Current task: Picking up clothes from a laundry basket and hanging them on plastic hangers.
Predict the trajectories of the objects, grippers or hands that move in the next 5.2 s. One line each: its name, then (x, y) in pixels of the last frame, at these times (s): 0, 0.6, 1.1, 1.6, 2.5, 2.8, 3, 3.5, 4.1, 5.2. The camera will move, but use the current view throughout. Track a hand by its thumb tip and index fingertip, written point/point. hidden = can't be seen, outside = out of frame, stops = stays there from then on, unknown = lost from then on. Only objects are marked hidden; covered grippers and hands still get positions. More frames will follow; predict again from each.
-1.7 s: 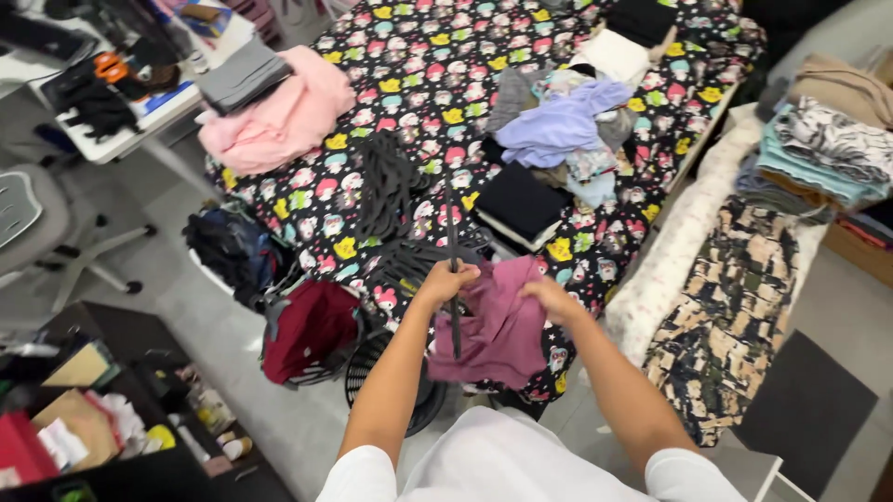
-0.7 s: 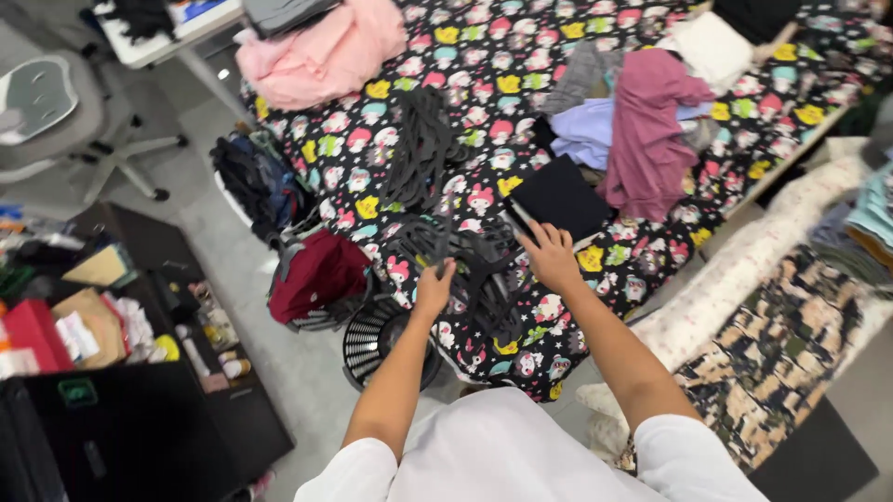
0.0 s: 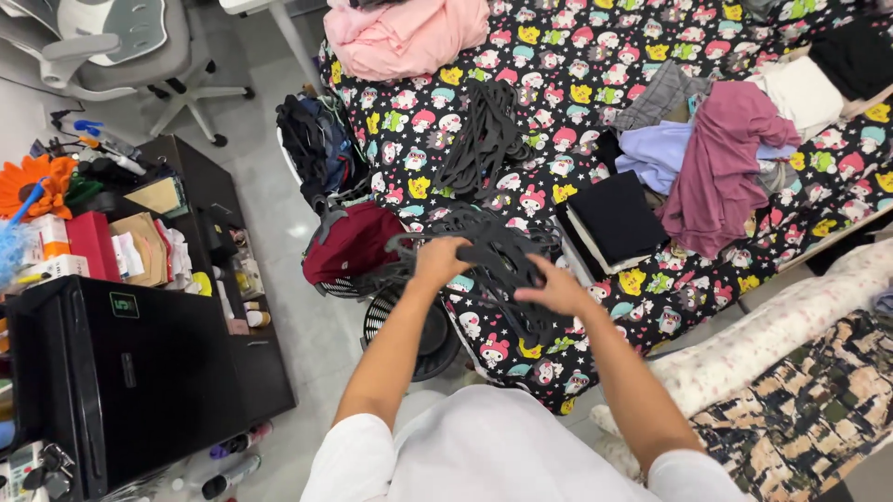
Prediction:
dark red shirt: (352, 241) (352, 241) (352, 241) (352, 241) (352, 241) (352, 241) (352, 241) (369, 235) (347, 235) (237, 228)
dark plastic hanger: (498, 262) (515, 255) (504, 256) (504, 256) hidden hidden hidden hidden hidden hidden
dark plastic hanger: (329, 219) (329, 219) (329, 219) (329, 219) (329, 219) (329, 219) (329, 219) (330, 223) (313, 220) (193, 211)
left hand: (476, 264)/(469, 244) (462, 276)/(444, 239) (454, 297)/(432, 261) (424, 291)/(399, 264) (241, 316)/(222, 296) (238, 293)/(222, 274) (245, 273)/(230, 256) (272, 249)/(263, 235) (278, 258)/(269, 245) (186, 254)/(191, 248)
right hand: (518, 295)/(526, 256) (538, 284)/(554, 273) (530, 283)/(551, 271) (485, 264)/(495, 240) (310, 286)/(317, 266) (316, 270)/(325, 259) (315, 255)/(324, 246) (329, 231)/(346, 222) (323, 230)/(339, 237) (239, 206)/(256, 176)

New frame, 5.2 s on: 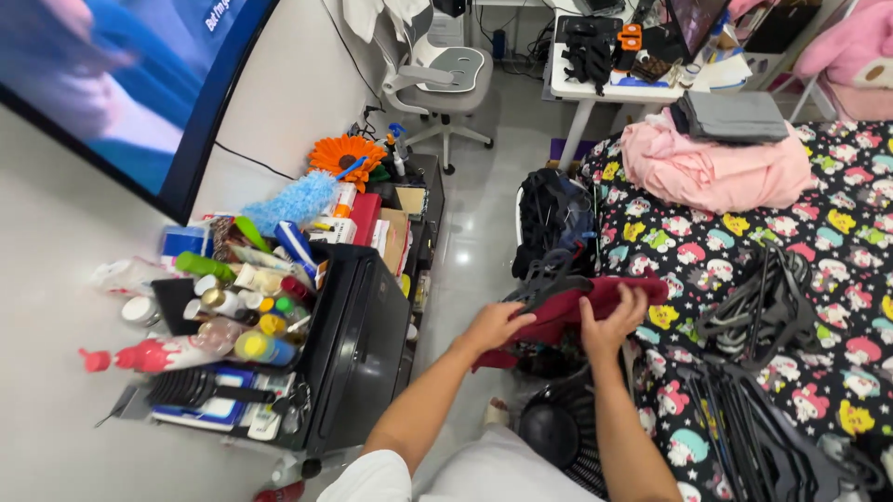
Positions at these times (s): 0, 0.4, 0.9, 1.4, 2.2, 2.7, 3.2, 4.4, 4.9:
dark red shirt: (569, 314) (506, 400) outside (595, 479) outside (791, 486) outside outside outside
dark plastic hanger: (551, 286) (505, 372) (514, 459) (597, 466) (691, 397) (748, 474) outside outside outside
left hand: (534, 320)/(527, 311) (471, 401)/(461, 402) (523, 473)/(504, 450) (584, 468)/(563, 451) (660, 392)/(665, 391) outside/(783, 494) outside outside (748, 455)/(710, 416)
right hand: (584, 298)/(621, 285) (566, 381)/(568, 371) (575, 467)/(576, 461) (740, 453)/(735, 448) outside/(640, 499) outside outside outside outside

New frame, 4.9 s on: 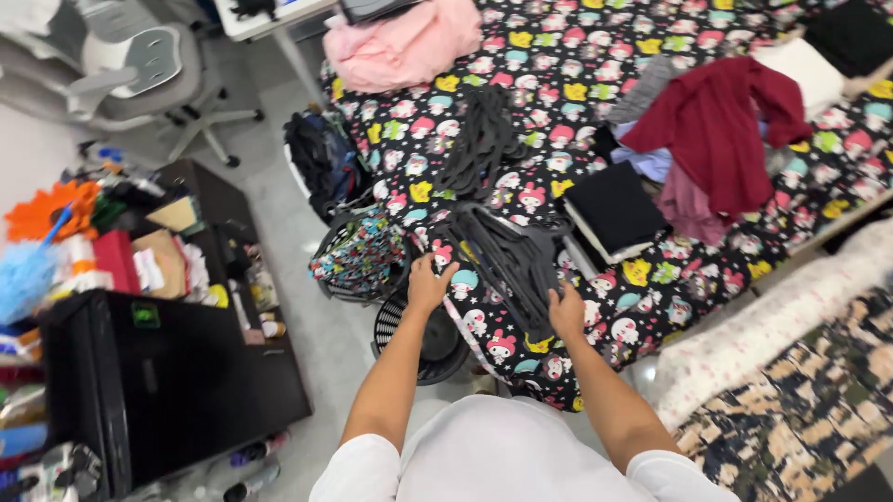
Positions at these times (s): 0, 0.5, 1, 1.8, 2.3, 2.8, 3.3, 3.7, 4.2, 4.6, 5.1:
colorful cartoon-print pants: (360, 254) (360, 254) (360, 254) (360, 254) (360, 254) (377, 248) (364, 242) (311, 267) (191, 321) (79, 446) outside
light green garment: hidden hidden hidden hidden hidden hidden (337, 248) (314, 245) (170, 255) (50, 373) outside
black hanger with blue clip: hidden hidden hidden hidden (289, 214) (331, 226) (317, 231) (262, 254) (98, 301) outside outside
black plastic hanger: hidden hidden hidden hidden hidden hidden hidden (312, 272) (155, 295) (22, 421) outside
left hand: (456, 265)/(432, 253) (409, 290)/(386, 285) (319, 327)/(300, 328) (253, 300)/(243, 299) (274, 258)/(266, 257) (284, 261)/(276, 264) (283, 266)/(276, 266) (295, 297)/(304, 285) (154, 308)/(176, 318) (16, 450)/(53, 461) outside
right hand: (551, 288)/(560, 278) (518, 272)/(535, 250) (394, 299)/(392, 281) (340, 299)/(343, 286) (339, 258)/(345, 251) (343, 247)/(353, 241) (340, 249)/(346, 251) (312, 294)/(318, 280) (251, 333)/(243, 317) (291, 298)/(292, 281) (258, 444)/(249, 416)

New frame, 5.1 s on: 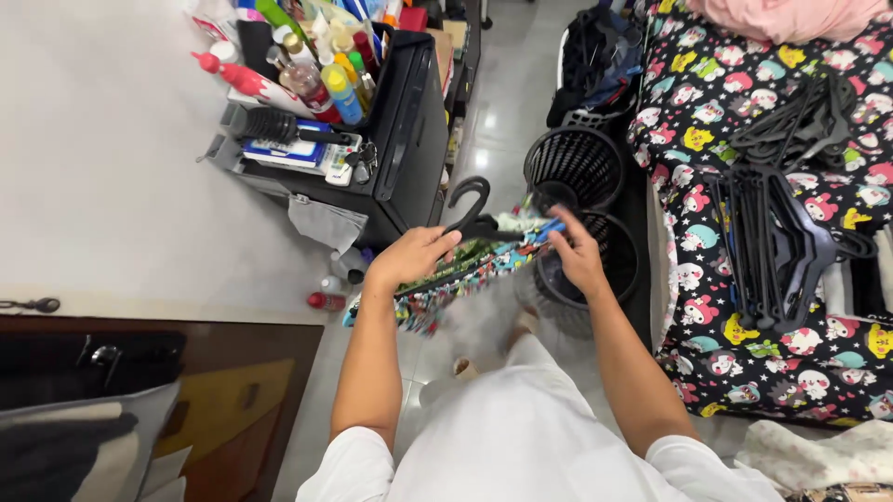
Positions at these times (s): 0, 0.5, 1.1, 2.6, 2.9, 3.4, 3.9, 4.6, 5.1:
colorful cartoon-print pants: (460, 279) (503, 305) (596, 301) (642, 234) (626, 246) (700, 217) outside outside outside
light green garment: (513, 223) (543, 230) (596, 204) (547, 168) (588, 152) (634, 111) (762, 176) (852, 146) (874, 141)
black hanger with blue clip: (474, 233) (506, 254) (606, 249) (624, 106) (668, 82) (748, 79) outside outside outside
black plastic hanger: (467, 230) (488, 239) (554, 224) (542, 126) (580, 89) (662, 112) (777, 140) (856, 137) (856, 131)
left hand: (457, 234)/(445, 258) (494, 261)/(484, 259) (563, 269)/(543, 244) (560, 140)/(553, 142) (598, 96)/(593, 103) (681, 145)/(671, 132) (785, 169)/(795, 161) (880, 167)/(864, 164) (880, 156)/(862, 148)
right hand: (550, 235)/(551, 212) (580, 241)/(576, 222) (636, 217)/(635, 207) (651, 178)/(637, 189) (609, 267)/(596, 259) (702, 212)/(695, 205) (798, 196)/(882, 145) outside outside

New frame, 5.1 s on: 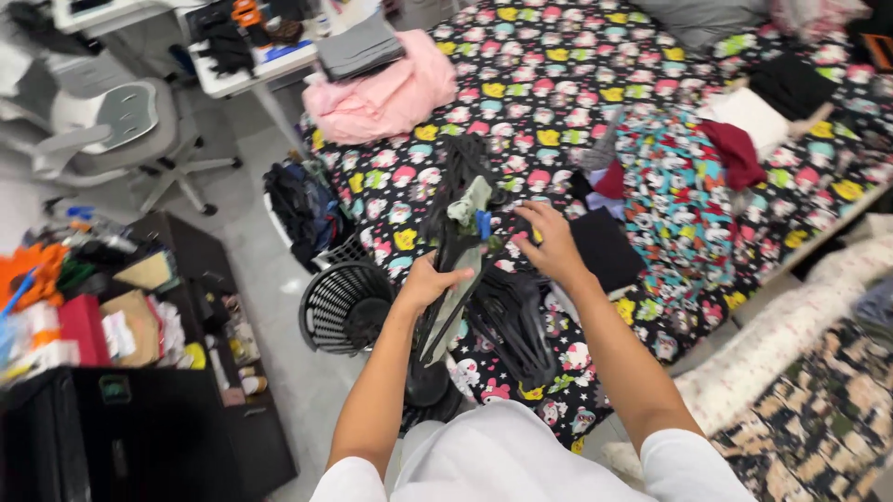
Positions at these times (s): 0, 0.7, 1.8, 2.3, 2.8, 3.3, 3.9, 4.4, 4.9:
light green garment: (460, 258) (295, 309) (311, 397) (324, 392) (362, 364) (370, 378) (399, 339) (461, 307) (692, 136)
black hanger with blue clip: (460, 258) (499, 304) (455, 314) stops
black plastic hanger: (444, 258) (306, 293) (273, 373) (287, 373) (303, 355) (205, 352) (333, 315) (442, 248) (456, 225)
left hand: (469, 272)/(461, 262) (316, 299)/(324, 318) (265, 385)/(269, 402) (280, 387)/(284, 401) (272, 376)/(279, 390) (157, 377)/(160, 355) (354, 349)/(351, 330) (456, 282)/(452, 271) (462, 244)/(456, 240)
right hand: (514, 238)/(519, 209) (521, 286)/(529, 289) (326, 351)/(313, 328) (337, 322)/(342, 319) (407, 290)/(403, 297) (344, 332)/(341, 343) (372, 278)/(370, 277) (462, 293)/(461, 265) (669, 196)/(712, 184)

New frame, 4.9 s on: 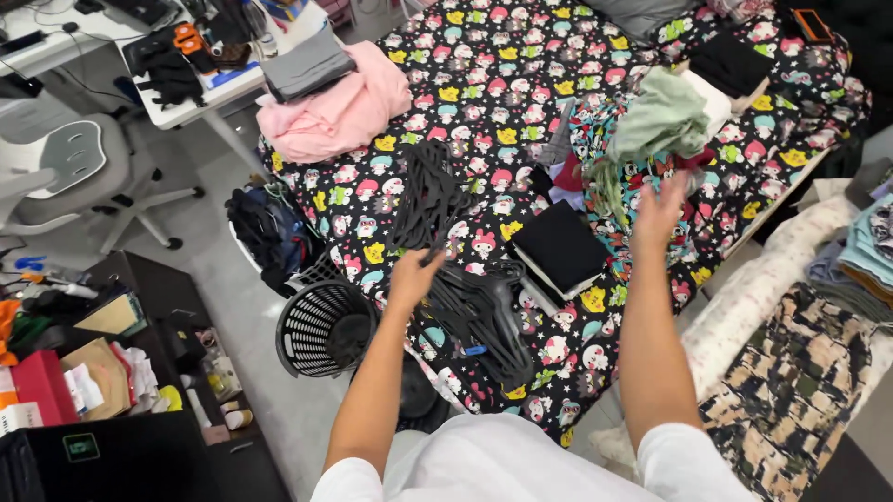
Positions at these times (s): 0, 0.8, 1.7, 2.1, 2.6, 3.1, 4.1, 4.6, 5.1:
black hanger with blue clip: (458, 328) (456, 338) (456, 325) (445, 328) (426, 214) (432, 182) (428, 196) stops
black plastic hanger: (435, 237) (442, 330) (447, 317) (436, 323) (419, 213) (426, 182) hidden hidden hidden
round black laundry basket: (326, 329) (326, 329) (326, 329) (326, 329) (326, 329) (326, 329) (326, 329) (325, 326) (310, 320)
left hand: (444, 256)/(437, 253) (440, 334)/(434, 320) (448, 337)/(444, 318) (432, 334)/(429, 318) (376, 272)/(354, 254) (342, 293)/(319, 283) (253, 364)/(237, 356) (296, 355)/(281, 354) (273, 353)/(270, 351)
right hand: (642, 186)/(681, 169) (467, 355)/(471, 350) (471, 362)/(478, 344) (461, 359)/(469, 343) (437, 228)/(446, 232) (443, 195)/(455, 194) (333, 314)/(345, 299) (358, 330)/(372, 315) (367, 321)/(364, 313)

